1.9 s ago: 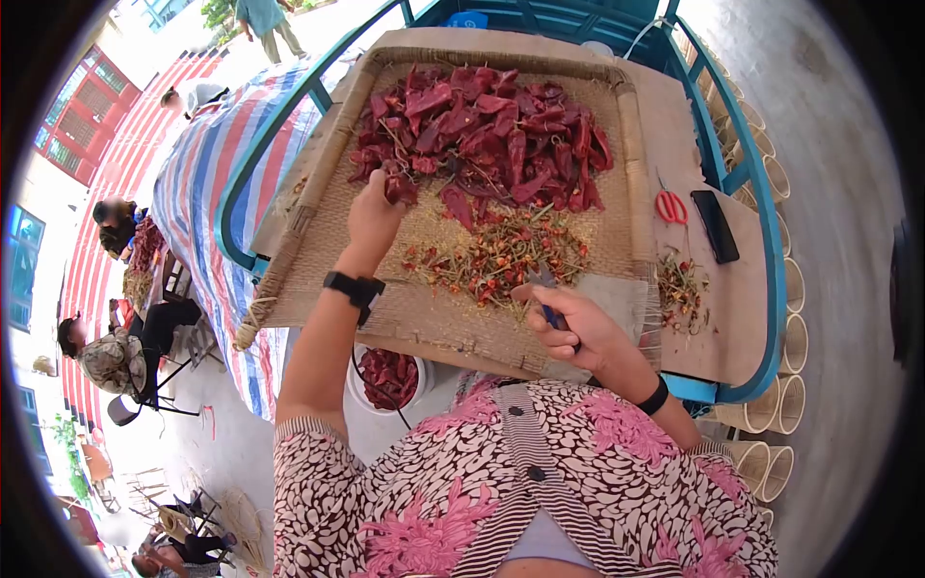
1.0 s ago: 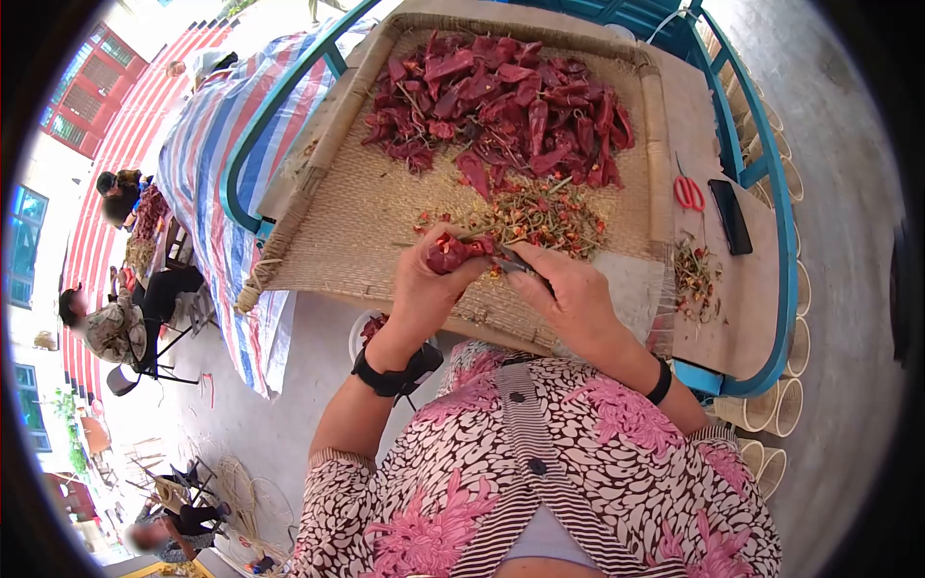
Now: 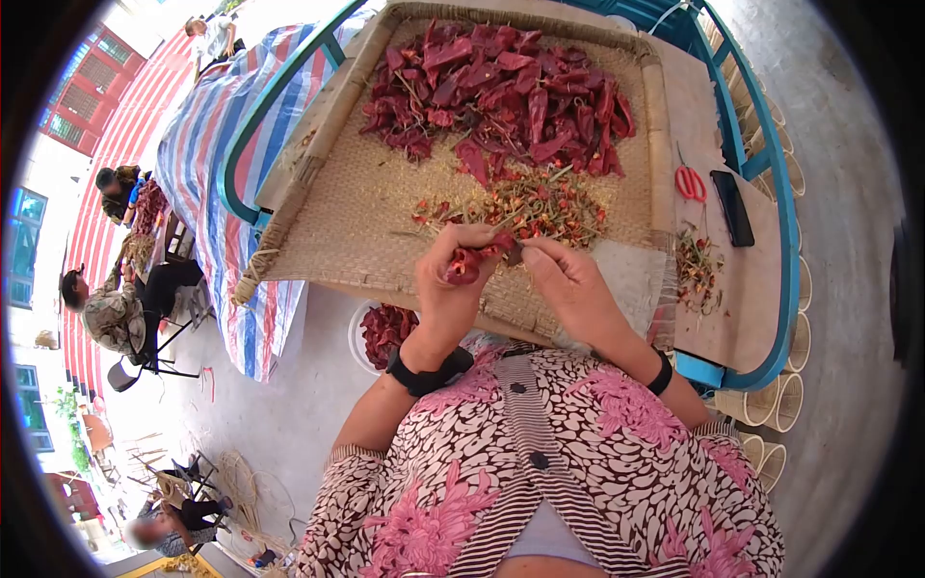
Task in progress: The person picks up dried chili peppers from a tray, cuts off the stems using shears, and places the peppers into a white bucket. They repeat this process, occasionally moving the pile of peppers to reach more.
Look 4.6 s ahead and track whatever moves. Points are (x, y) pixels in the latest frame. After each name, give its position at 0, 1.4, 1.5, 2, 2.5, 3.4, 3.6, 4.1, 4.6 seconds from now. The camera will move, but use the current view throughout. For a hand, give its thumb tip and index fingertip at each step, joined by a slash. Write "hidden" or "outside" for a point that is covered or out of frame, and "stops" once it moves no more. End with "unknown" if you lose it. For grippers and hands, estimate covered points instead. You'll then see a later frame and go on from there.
small blue-handled shears: (517, 253) (525, 294) (542, 294) (584, 265) (545, 297) (542, 339) (556, 325) (579, 312) (622, 304)
bunch of dried red chili peppers: (468, 262) (465, 279) (464, 286) (378, 339) (328, 379) hidden hidden hidden hidden
left hand: (497, 252)/(491, 241) (487, 284)/(485, 263) (492, 317)/(491, 296) (387, 314)/(384, 295) (332, 372)/(323, 357) (368, 388)/(372, 387) (379, 380)/(383, 370) (388, 187)/(391, 168) (427, 148)/(431, 154)
right hand: (530, 256)/(515, 257) (535, 274)/(508, 303) (567, 258)/(548, 281) (587, 236)/(571, 253) (549, 289)/(521, 290) (543, 334)/(520, 323) (545, 329)/(537, 325) (560, 323)/(551, 314) (604, 311)/(594, 299)

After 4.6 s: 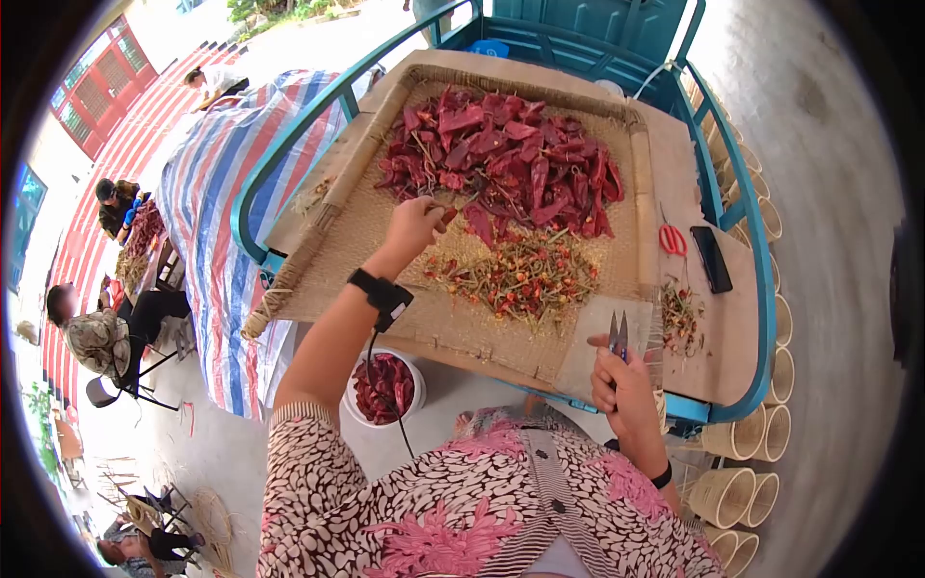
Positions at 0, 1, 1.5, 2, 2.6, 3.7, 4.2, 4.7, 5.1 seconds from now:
small blue-handled shears: (619, 344) hidden hidden hidden (131, 426) hidden (523, 326) (513, 306) (508, 309)
bunch of dried red chili peppers: (441, 214) (464, 299) (466, 293) (464, 291) (464, 291) (461, 292) (449, 281) (471, 299) (469, 301)
left hand: (444, 208)/(446, 214) (467, 303)/(461, 293) (463, 301)/(462, 290) (464, 299)/(468, 283) (463, 301)/(469, 283) (463, 304)/(467, 284) (459, 287)/(463, 270) (470, 298)/(475, 291) (472, 302)/(475, 299)
right hand: (604, 351)/(594, 342) (435, 494)/(405, 418) (455, 553)/(414, 486) (464, 556)/(426, 491) (474, 530)/(440, 475) (431, 474)/(415, 437) (514, 344)/(520, 308) (510, 321)/(519, 291) (509, 325)/(516, 298)

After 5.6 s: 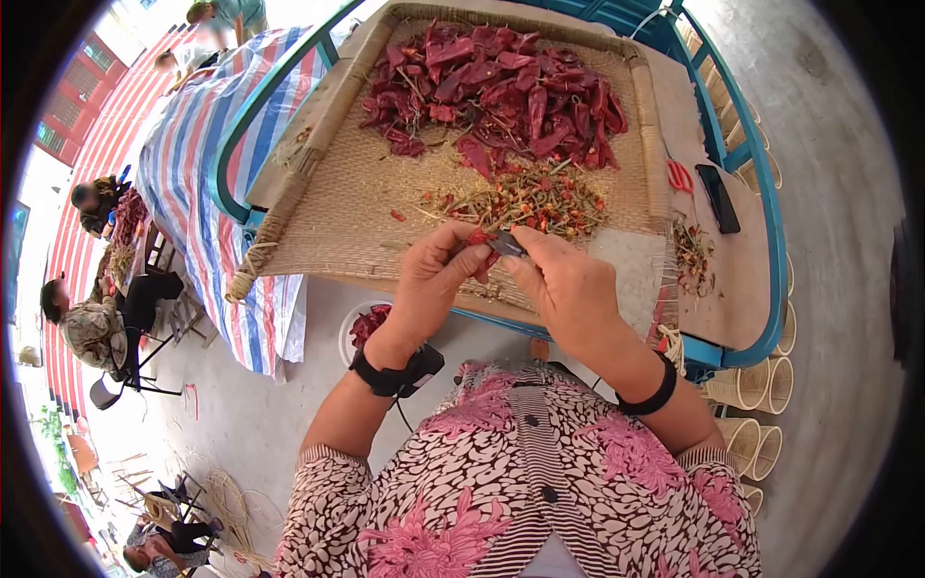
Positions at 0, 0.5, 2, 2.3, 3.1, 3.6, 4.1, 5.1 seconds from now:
small blue-handled shears: (512, 247) (532, 270) (579, 249) (573, 246) (537, 199) (498, 247) (486, 271) (466, 277)
bunch of dried red chili peppers: (480, 250) (493, 251) (474, 143) (472, 143) (450, 179) (430, 231) (408, 237) (403, 250)
left hand: (484, 249)/(487, 243) (491, 252)/(496, 246) (491, 154)/(471, 136) (483, 151)/(449, 141) (466, 182)/(483, 168) (447, 231)/(460, 204) (431, 245)/(438, 219) (426, 259)/(425, 231)
right hand: (514, 260)/(519, 237) (540, 247)/(521, 274) (586, 229)/(558, 234) (582, 228)/(554, 236) (522, 214)/(535, 183) (490, 265)/(500, 229) (476, 290)/(487, 255) (466, 296)/(476, 259)

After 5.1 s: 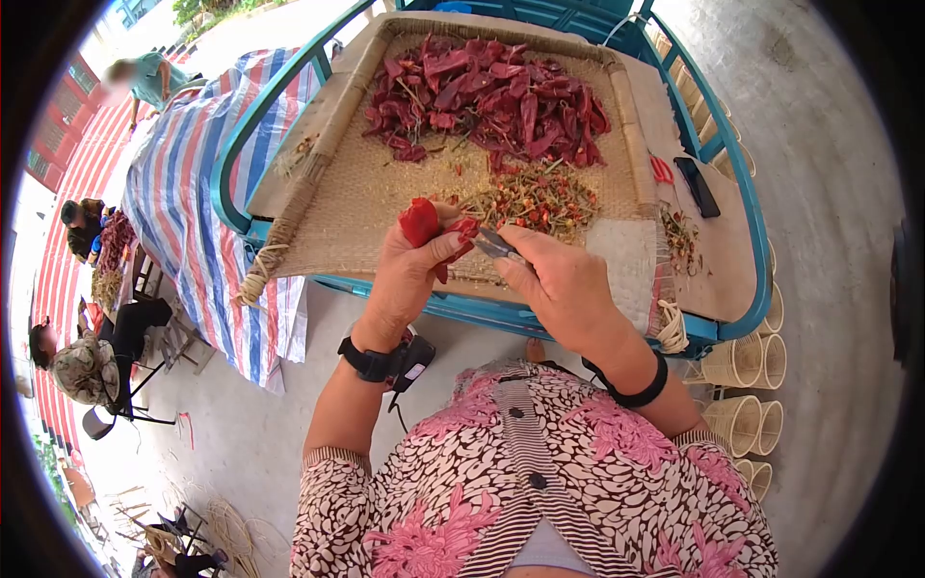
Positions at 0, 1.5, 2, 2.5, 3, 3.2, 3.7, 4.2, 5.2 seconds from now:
small blue-handled shears: (502, 247) (541, 148) (529, 171) (530, 184) (519, 195) (515, 196) (515, 205) (504, 200) (548, 214)
bunch of dried red chili peppers: (435, 231) (473, 217) (482, 175) (465, 188) (462, 195) (464, 197) (471, 200) (464, 202) (481, 212)
left hand: (459, 237)/(454, 214) (497, 214)/(496, 209) (503, 163)/(500, 160) (482, 179)/(484, 177) (480, 189)/(482, 183) (483, 191)/(484, 187) (487, 195)/(490, 192) (489, 200)/(486, 191) (502, 200)/(500, 198)
right hand: (504, 262)/(508, 232) (549, 154)/(546, 141) (509, 180)/(505, 175) (531, 197)/(528, 173) (525, 206)/(523, 180) (521, 211)/(521, 184) (516, 201)/(508, 207) (508, 207)/(510, 200) (542, 222)/(541, 210)

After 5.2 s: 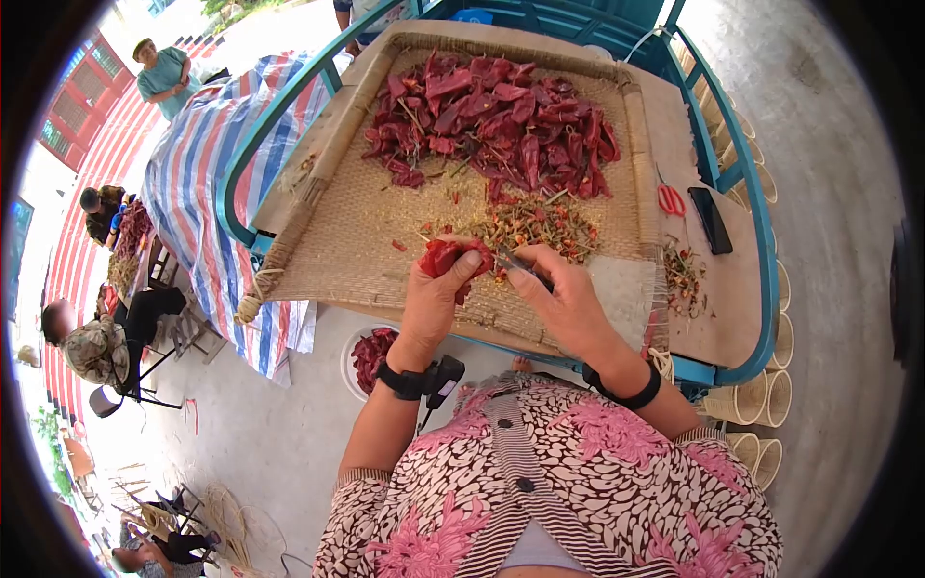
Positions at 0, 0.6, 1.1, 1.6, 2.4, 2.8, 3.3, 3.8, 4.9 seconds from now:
small blue-handled shears: (523, 267) (508, 262) (514, 261) (523, 221) (550, 165) (540, 153) (495, 219) (481, 245) (479, 264)
bunch of dried red chili peppers: (454, 262) (464, 268) (467, 261) (476, 255) (465, 252) (459, 242) (434, 233) (415, 246) (429, 261)
left hand: (475, 251)/(476, 246) (486, 262)/(482, 252) (486, 253)/(486, 250) (493, 254)/(493, 256) (495, 252)/(480, 266) (489, 239)/(482, 244) (451, 222)/(454, 216) (440, 239)/(437, 241) (455, 254)/(453, 244)
right hand: (513, 277)/(518, 260) (516, 270)/(506, 264) (528, 256)/(514, 269) (524, 234)/(534, 225) (545, 174)/(558, 166) (530, 159)/(542, 159) (481, 232)/(493, 223) (478, 257)/(487, 234) (481, 254)/(483, 278)

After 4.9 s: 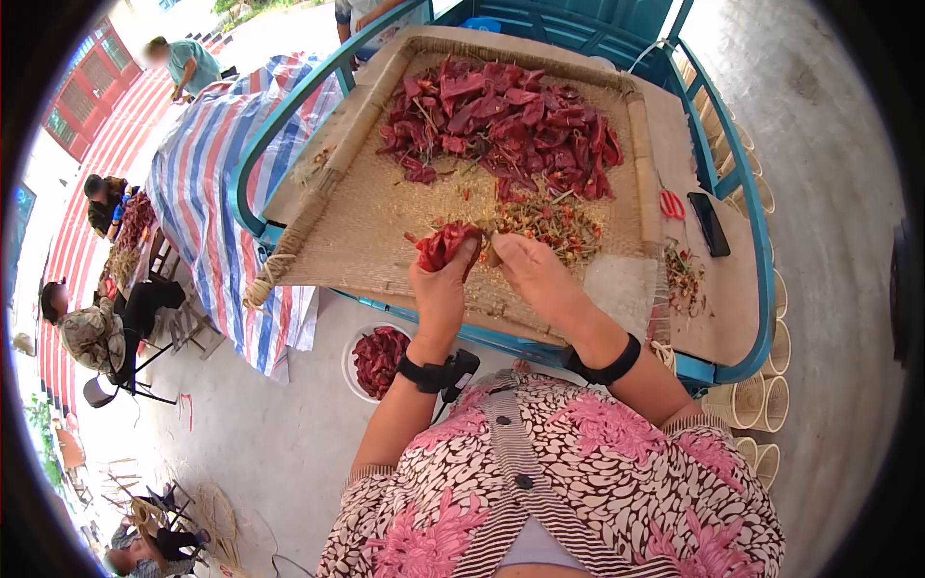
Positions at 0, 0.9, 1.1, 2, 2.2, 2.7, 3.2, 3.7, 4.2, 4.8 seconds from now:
small blue-handled shears: (494, 249) (492, 242) (488, 239) (485, 257) (489, 254) (495, 261) (499, 269) (517, 265) (518, 249) (464, 294)
bunch of dried red chili peppers: (445, 246) (443, 247) (450, 249) (432, 257) (432, 259) (440, 264) (450, 265) (453, 270) (429, 290) (415, 301)
left hand: (471, 239)/(469, 230) (466, 250)/(461, 239) (460, 248)/(455, 234) (452, 250)/(449, 246) (453, 256)/(448, 251) (466, 264)/(467, 255) (469, 259)/(470, 252) (477, 268)/(467, 278) (445, 286)/(446, 284) (438, 298)/(433, 298)
right hand: (497, 238)/(497, 264) (491, 248)/(506, 252) (486, 242)/(496, 256) (494, 248)/(483, 277) (485, 264)/(491, 265) (490, 270)/(504, 267) (507, 252)/(498, 282) (533, 241)/(520, 264) (519, 263)/(522, 264) (467, 315)/(476, 288)

